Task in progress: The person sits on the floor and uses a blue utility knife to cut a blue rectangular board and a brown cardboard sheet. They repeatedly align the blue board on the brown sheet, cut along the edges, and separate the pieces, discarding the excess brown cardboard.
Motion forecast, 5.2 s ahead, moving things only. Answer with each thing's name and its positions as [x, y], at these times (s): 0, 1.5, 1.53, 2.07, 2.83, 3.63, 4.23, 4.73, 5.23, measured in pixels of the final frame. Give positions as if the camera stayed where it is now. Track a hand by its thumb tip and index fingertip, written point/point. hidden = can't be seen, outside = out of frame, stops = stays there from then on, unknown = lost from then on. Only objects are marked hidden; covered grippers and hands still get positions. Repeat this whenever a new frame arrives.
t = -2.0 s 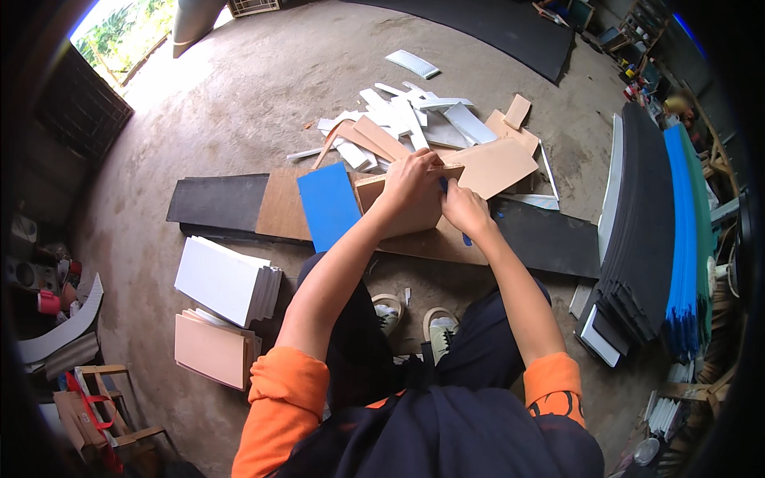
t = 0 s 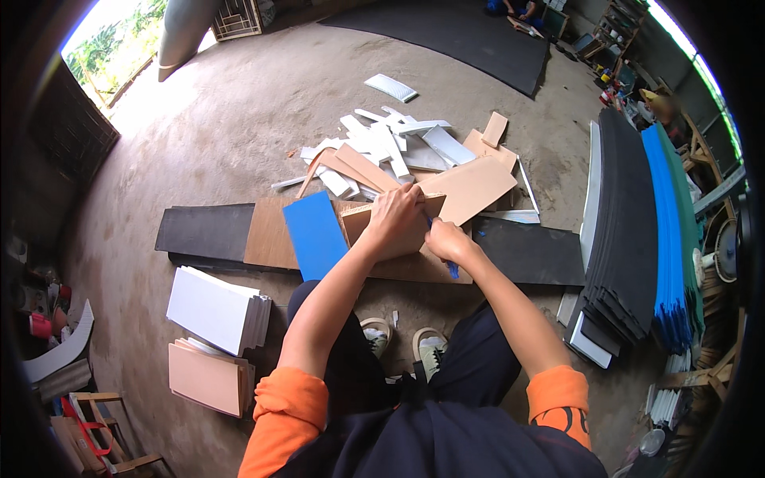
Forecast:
blue utility knife: [440, 243] [443, 255] [444, 256] [443, 260] [439, 259] [442, 264] [442, 264] [442, 267] [434, 270]
left hand: [421, 206]/[414, 198] [419, 211]/[412, 207] stops
right hand: [432, 234]/[438, 237] [428, 229]/[433, 235] [427, 229]/[432, 235] [425, 231]/[429, 234] [422, 229]/[425, 222] [423, 233]/[428, 237] [425, 241]/[431, 248] [424, 243]/[428, 240] [418, 241]/[423, 243]

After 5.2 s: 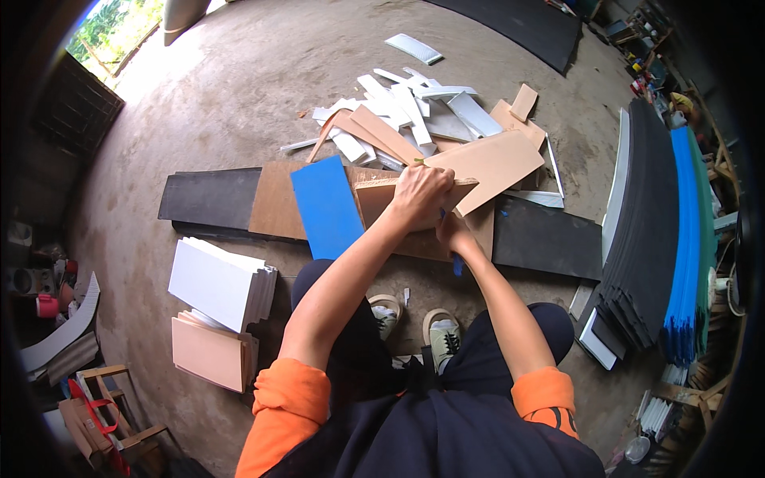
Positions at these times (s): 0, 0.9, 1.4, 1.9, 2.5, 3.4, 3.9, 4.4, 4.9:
blue utility knife: [453, 251] [447, 251] [447, 254] [449, 210] [438, 204] [452, 257] [515, 191] [531, 190] [502, 192]
tan rectangular panel: [400, 206] [399, 197] [392, 153] [390, 181] [402, 178] [385, 177] [413, 182] [424, 215] [416, 235]
narrow tan strip: hidden hidden [437, 136] [437, 171] [449, 164] [431, 157] [427, 154] [424, 120] [467, 108]
left hand: [442, 198]/[437, 189] [440, 194]/[433, 183] [417, 137]/[403, 129] [424, 156]/[419, 148] [442, 158]/[436, 154] [422, 159]/[419, 137] [352, 156]/[339, 148] [349, 187]/[336, 176] [362, 211]/[363, 196]
right hand: [438, 219]/[443, 220] [430, 232]/[432, 237] [447, 258]/[452, 264] [448, 217]/[453, 214] [434, 212]/[441, 213] [441, 245]/[446, 247] [497, 165]/[497, 161] [510, 155]/[528, 160] [494, 161]/[504, 166]

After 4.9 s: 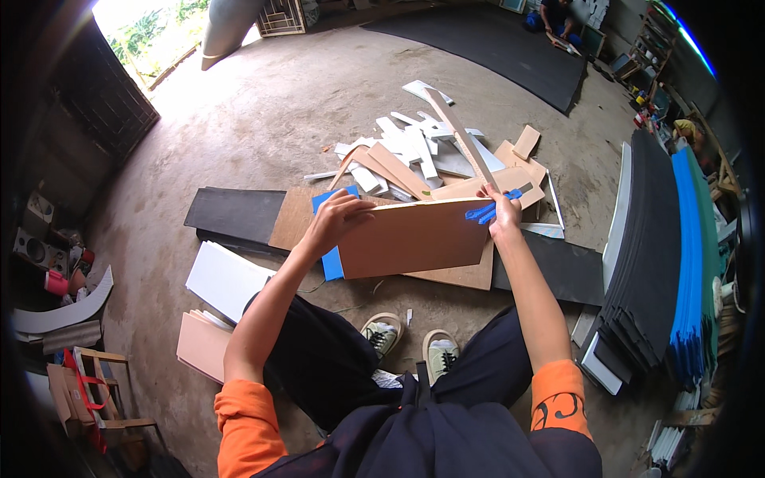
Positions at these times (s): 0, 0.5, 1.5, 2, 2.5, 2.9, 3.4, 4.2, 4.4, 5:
blue utility knife: [493, 208] [504, 193] [426, 241] [439, 244] [439, 244] [439, 244] [439, 244] [441, 247] [497, 250] [516, 238]
tan rectangular panel: [412, 238] [386, 217] [305, 228] [222, 257] [215, 285] [201, 331] [211, 348] stops
narrow tan strip: [463, 139] [451, 147] [409, 200] [409, 200] [409, 200] [409, 200] [409, 200] [409, 200] [409, 200] [406, 183]
left hand: [369, 219]/[371, 206] [337, 205]/[337, 202] [289, 248]/[273, 242] [228, 282]/[215, 286] [250, 320]/[227, 309] [243, 360]/[218, 362] [243, 322]/[220, 316] [383, 226]/[382, 221] [424, 219]/[423, 215] [460, 214]/[435, 196]
right hand: [488, 184]/[498, 189] [501, 172]/[503, 176] [409, 232]/[411, 225] [267, 253]/[263, 246] [262, 277]/[255, 260] [245, 317]/[240, 308] [271, 298]/[267, 296] [457, 266]/[456, 247] [498, 267]/[498, 260] [520, 240]/[519, 231]

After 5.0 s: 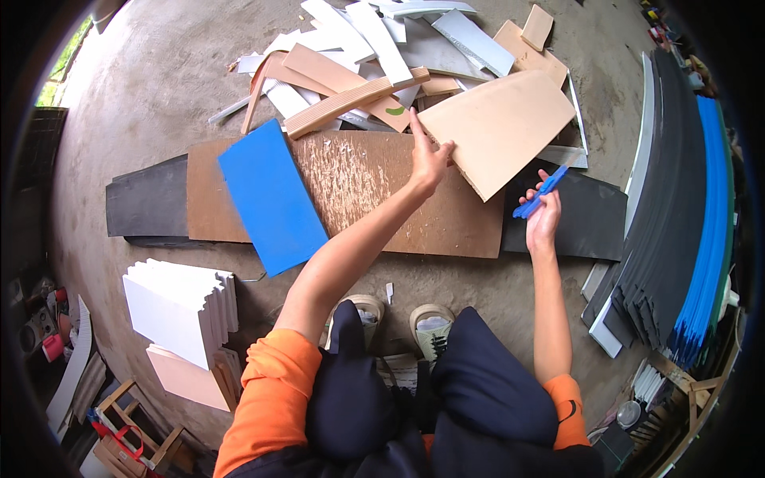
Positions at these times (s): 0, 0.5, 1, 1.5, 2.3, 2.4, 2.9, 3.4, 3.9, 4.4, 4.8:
blue utility knife: [540, 192] [500, 169] [441, 161] [463, 162] [473, 172] stops
blue rectangular board: [273, 196] [273, 196] [273, 196] [226, 143] [371, 174] [375, 172] [381, 173] [382, 179] stops
long tan sheet: [498, 128] [420, 180] stops
left hand: [451, 143]/[407, 113] [325, 182]/[306, 144] [275, 239]/[241, 240] [226, 219]/[218, 209] [280, 198]/[274, 182] [291, 201]/[288, 186] [312, 204]/[303, 187] [312, 210]/[303, 193] [316, 216]/[300, 192] [322, 236]/[310, 202] [321, 237]/[311, 202]
right hand: [543, 191]/[541, 172] [500, 168]/[492, 161] [445, 183]/[455, 160] [471, 181]/[488, 164] [442, 178]/[447, 166] [445, 175]/[451, 163] [448, 181]/[459, 159] [447, 188]/[459, 165] [447, 189]/[459, 167] [456, 188]/[455, 164] [454, 190]/[455, 164]

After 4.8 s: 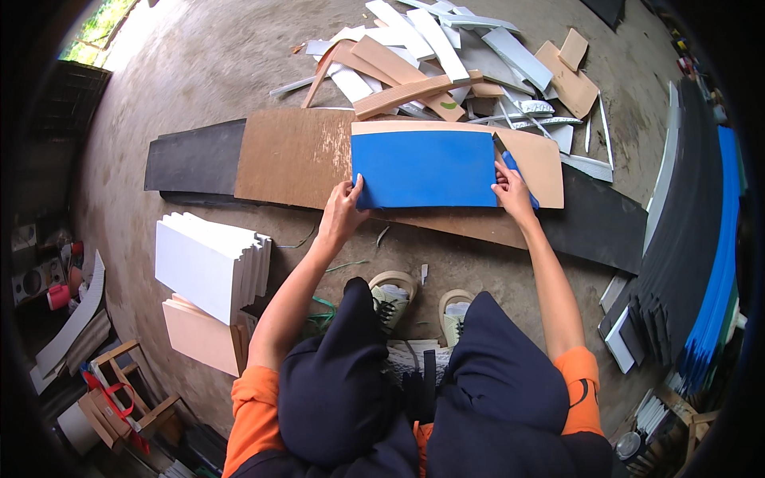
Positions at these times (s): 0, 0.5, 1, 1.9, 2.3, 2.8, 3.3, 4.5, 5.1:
blue utility knife: [512, 165] [512, 165] [512, 165] [512, 165] [523, 162] [513, 181] [497, 153] [504, 158] [493, 159]
left hand: [365, 211]/[362, 177] [371, 211]/[364, 168] [373, 196]/[368, 157] [465, 226]/[473, 181] [464, 213]/[476, 168] [477, 204]/[474, 157] stops
right hand: [492, 185]/[495, 162] [499, 185]/[507, 163] [568, 234]/[573, 217] [506, 198]/[520, 180] [522, 181]/[528, 177] [510, 189]/[508, 206] [496, 158]/[503, 162] [500, 165]/[506, 170] [487, 145]/[494, 145]

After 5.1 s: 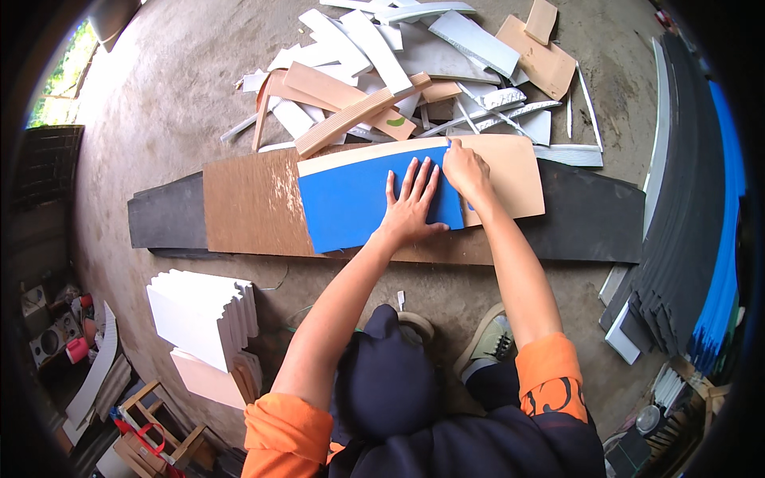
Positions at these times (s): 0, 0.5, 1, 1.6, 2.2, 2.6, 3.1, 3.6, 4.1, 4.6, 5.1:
blue utility knife: [458, 170] [476, 260] [458, 167] [460, 172] [473, 235] [467, 276] [485, 201] [467, 174] [463, 180] [471, 197] [475, 239]
blue rectangular board: [378, 198] [378, 198] [378, 198] [378, 198] [378, 198] [378, 198] [378, 196] [325, 212] stops
right hand: [449, 155]/[458, 151] [470, 241]/[476, 243] [452, 153]/[459, 153] [451, 151]/[457, 152] [463, 216]/[463, 224] [463, 252]/[468, 250] [483, 199]/[486, 199] [462, 169]/[470, 169] [455, 158]/[463, 156] [462, 181]/[463, 188] [465, 213]/[470, 225]

